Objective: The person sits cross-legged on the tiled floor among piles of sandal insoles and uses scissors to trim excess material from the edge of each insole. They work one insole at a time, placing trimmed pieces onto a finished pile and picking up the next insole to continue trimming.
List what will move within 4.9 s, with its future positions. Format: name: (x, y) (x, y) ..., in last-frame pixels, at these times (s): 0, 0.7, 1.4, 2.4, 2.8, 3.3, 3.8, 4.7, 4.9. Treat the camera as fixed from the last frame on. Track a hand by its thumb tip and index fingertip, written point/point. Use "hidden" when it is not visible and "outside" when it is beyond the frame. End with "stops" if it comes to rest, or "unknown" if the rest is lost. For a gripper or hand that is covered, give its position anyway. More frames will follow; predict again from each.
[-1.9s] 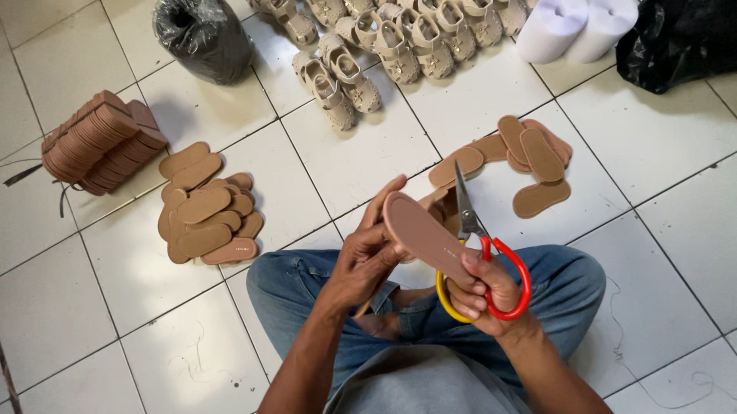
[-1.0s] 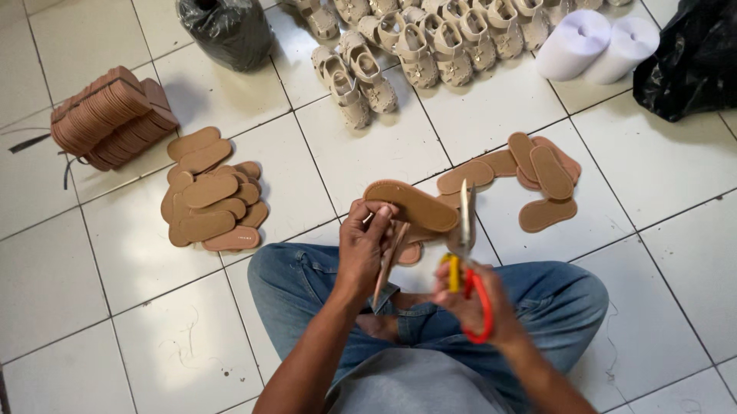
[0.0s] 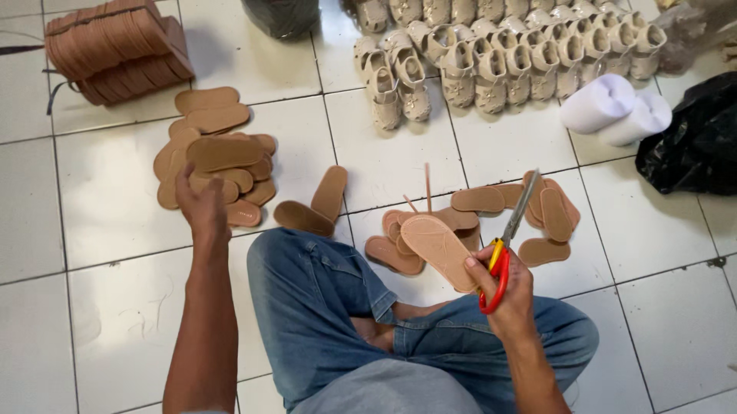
scissors with red and yellow handles: (504, 244) (543, 258) (484, 326) (479, 324) (477, 317) (555, 282) (535, 287) (486, 288) (503, 283)
pink and tan insole: (440, 250) (485, 239) (478, 244) (484, 250) (487, 258) (492, 256) (484, 275) (473, 233) (453, 224)
pink and tan insole: hidden hidden hidden hidden hidden hidden (464, 289) (441, 281) (449, 282)
left hand: (221, 173)/(209, 161) (433, 228)/(446, 235) (433, 220)/(444, 224) (436, 224)/(447, 233) (439, 231)/(449, 240) (461, 263)/(461, 269) (469, 265)/(463, 276) (430, 224)/(435, 232) (408, 216)/(414, 222)
right hand: (469, 261)/(476, 260) (511, 265)/(503, 266) (529, 343)/(461, 361) (513, 346)/(461, 355) (519, 333)/(455, 354) (524, 287)/(517, 300) (533, 310)/(499, 312) (462, 284)/(470, 283) (478, 290)/(481, 286)

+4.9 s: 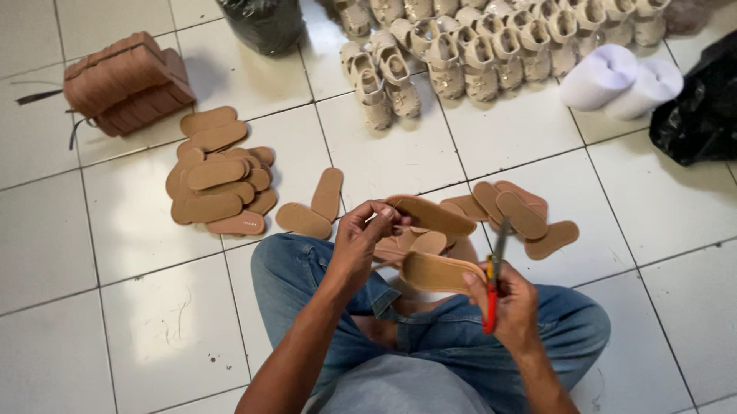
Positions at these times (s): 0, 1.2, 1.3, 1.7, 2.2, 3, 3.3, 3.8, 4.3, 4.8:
scissors with red and yellow handles: (495, 270) (535, 251) (522, 272) (538, 252) (478, 306) (481, 304) (470, 304) (468, 293) (521, 234) (503, 237)
pink and tan insole: (431, 215) (249, 201) stops
pink and tan insole: (441, 274) (464, 260) (460, 261) (475, 225) (464, 228) (468, 231) (471, 236) (466, 233) (461, 222) (456, 223)
left hand: (389, 211)/(396, 216) (426, 269)/(441, 241) (436, 263)/(440, 244) (424, 210)/(438, 223) (421, 203)/(436, 214) (423, 207)/(439, 217) (428, 212)/(443, 222) (422, 210)/(436, 222) (418, 204)/(432, 212) (440, 216)/(443, 225)
right hand: (470, 279)/(474, 275) (522, 262)/(499, 251) (492, 283)/(497, 269) (511, 264)/(508, 259) (521, 317)/(460, 341) (518, 327)/(468, 343) (503, 316)/(454, 339) (506, 303)/(456, 332) (496, 249)/(494, 268) (497, 245)/(489, 268)

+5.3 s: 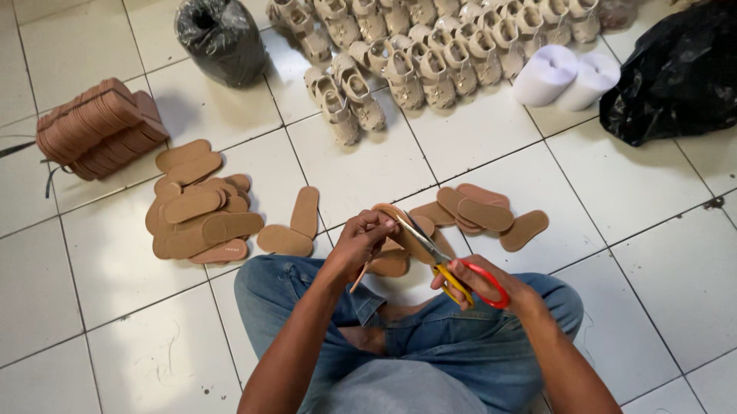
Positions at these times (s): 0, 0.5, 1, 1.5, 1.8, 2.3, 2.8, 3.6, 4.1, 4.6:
scissors with red and yellow handles: (447, 263) (432, 248) (446, 246) (445, 248) (441, 252) (438, 255) (420, 244) (478, 235) (422, 285) (423, 287)
pink and tan insole: (409, 233) (394, 229) (267, 237) (184, 212) stops
pink and tan insole: (284, 241) (284, 241) (284, 241) (284, 241) (285, 240) (231, 181) hidden hidden hidden hidden
pink and tan insole: (304, 213) (304, 213) (304, 213) (304, 213) (304, 213) (282, 185) hidden hidden hidden hidden
pink and tan insole: hidden hidden hidden hidden hidden hidden (373, 227) (404, 216) stops
left hand: (391, 221)/(393, 227) (371, 222)/(374, 222) (228, 239)/(227, 235) (158, 227)/(134, 228) (274, 239)/(277, 216) (273, 186)/(263, 171) (353, 225)/(369, 238) (364, 208)/(378, 217) (364, 213)/(378, 222) (366, 215)/(382, 218)
right hand: (456, 263)/(441, 290) (414, 260)/(410, 267) (433, 256)/(435, 268) (432, 258)/(436, 270) (427, 260)/(432, 272) (422, 264)/(428, 272) (411, 249)/(426, 234) (459, 250)/(465, 236) (452, 282)/(414, 326) (452, 290)/(413, 326)

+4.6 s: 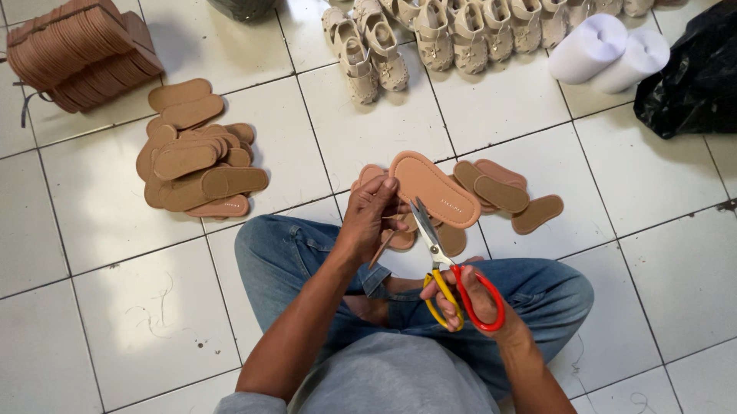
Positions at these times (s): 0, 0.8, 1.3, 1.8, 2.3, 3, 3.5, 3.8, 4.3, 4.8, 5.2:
scissors with red and yellow handles: (442, 261) (445, 270) (444, 264) (494, 245) (502, 217) (462, 269) (452, 263) (465, 246) (446, 251) (456, 228) (472, 236)
pink and tan insole: (435, 190) (442, 194) (443, 199) (430, 195) (445, 210) (416, 210) (420, 217) (415, 207) (331, 175) (204, 139) (204, 139)
pink and tan insole: (381, 248) (392, 251) (391, 253) (380, 251) (405, 252) (396, 246) (394, 251) (397, 245) (417, 243) (421, 238) (412, 225)
left hand: (390, 180)/(405, 185) (395, 183)/(412, 187) (397, 186)/(412, 196) (386, 186)/(403, 190) (414, 226)/(411, 235) (402, 197)/(404, 209) (401, 204)/(401, 215) (388, 195)/(393, 203) (298, 182)/(307, 182) (325, 224)/(323, 198) (403, 234)/(410, 229)
right hand: (475, 268)/(426, 298) (467, 276)/(433, 303) (477, 271)/(432, 303) (491, 256)/(468, 265) (481, 228)/(478, 244) (482, 283)/(445, 291) (474, 270)/(445, 298) (454, 260)/(447, 266) (426, 259)/(428, 256) (437, 252)/(436, 248) (447, 255)/(449, 250)

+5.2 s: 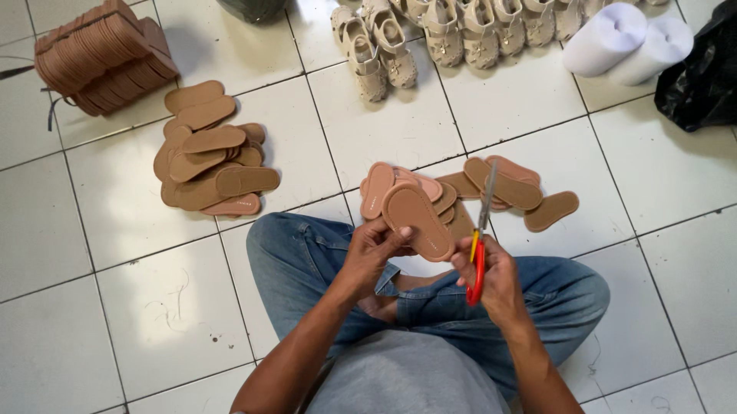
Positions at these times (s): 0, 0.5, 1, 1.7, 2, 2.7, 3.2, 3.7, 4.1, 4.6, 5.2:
scissors with red and yellow handles: (480, 233) (491, 231) (449, 279) (446, 278) (449, 277) (441, 264) (482, 250) (504, 231) (516, 231) (505, 229) (499, 234)
pink and tan insole: (418, 222) (438, 220) (428, 205) (433, 212) (433, 212) (437, 199) (421, 188) (442, 218) (452, 221) (443, 231) (450, 238)
left hand: (409, 232)/(416, 227) (394, 202)/(407, 207) (381, 194)/(392, 207) (387, 200)/(399, 212) (385, 200)/(398, 210) (388, 192)/(398, 204) (377, 186)/(391, 192) (400, 208)/(410, 211) (401, 224)/(406, 202) (409, 231)/(405, 242) (420, 238)/(423, 243)
right hand: (454, 252)/(456, 247) (466, 251)/(472, 243) (483, 289)/(435, 315) (484, 289)/(437, 319) (477, 290)/(441, 315) (479, 265)/(431, 307) (491, 268)/(460, 274) (476, 245)/(476, 251) (484, 240)/(480, 248) (487, 248)/(487, 264) (492, 252)/(491, 268)

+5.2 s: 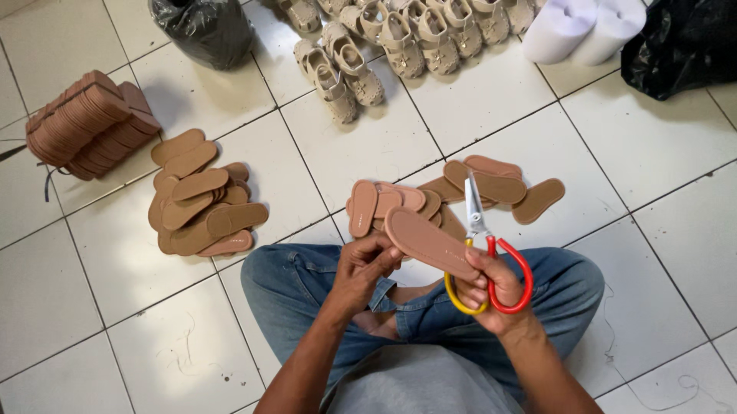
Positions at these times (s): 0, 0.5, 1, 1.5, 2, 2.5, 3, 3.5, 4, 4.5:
scissors with red and yellow handles: (479, 232) (470, 280) (453, 287) (458, 241) (451, 244) (447, 237) (440, 236) (443, 265) (626, 293) (567, 244)
pink and tan insole: (432, 244) (410, 237) (411, 254) (411, 225) (413, 239) (195, 204) (200, 210) stops
left hand: (400, 250)/(404, 254) (382, 235)/(390, 235) (378, 250)/(387, 251) (374, 221)/(381, 222) (383, 230)/(384, 220) (224, 226)/(213, 221) (375, 261)/(365, 261) (423, 280)/(403, 279) (401, 317)/(380, 309) (376, 220)/(353, 207)
right hand: (475, 252)/(477, 268) (503, 298)/(454, 308) (494, 299)/(455, 327) (439, 257)/(441, 262) (442, 252)/(441, 268) (437, 246)/(439, 259) (427, 245)/(436, 261) (428, 276)/(436, 285) (602, 285)/(581, 288) (548, 241)/(539, 250)

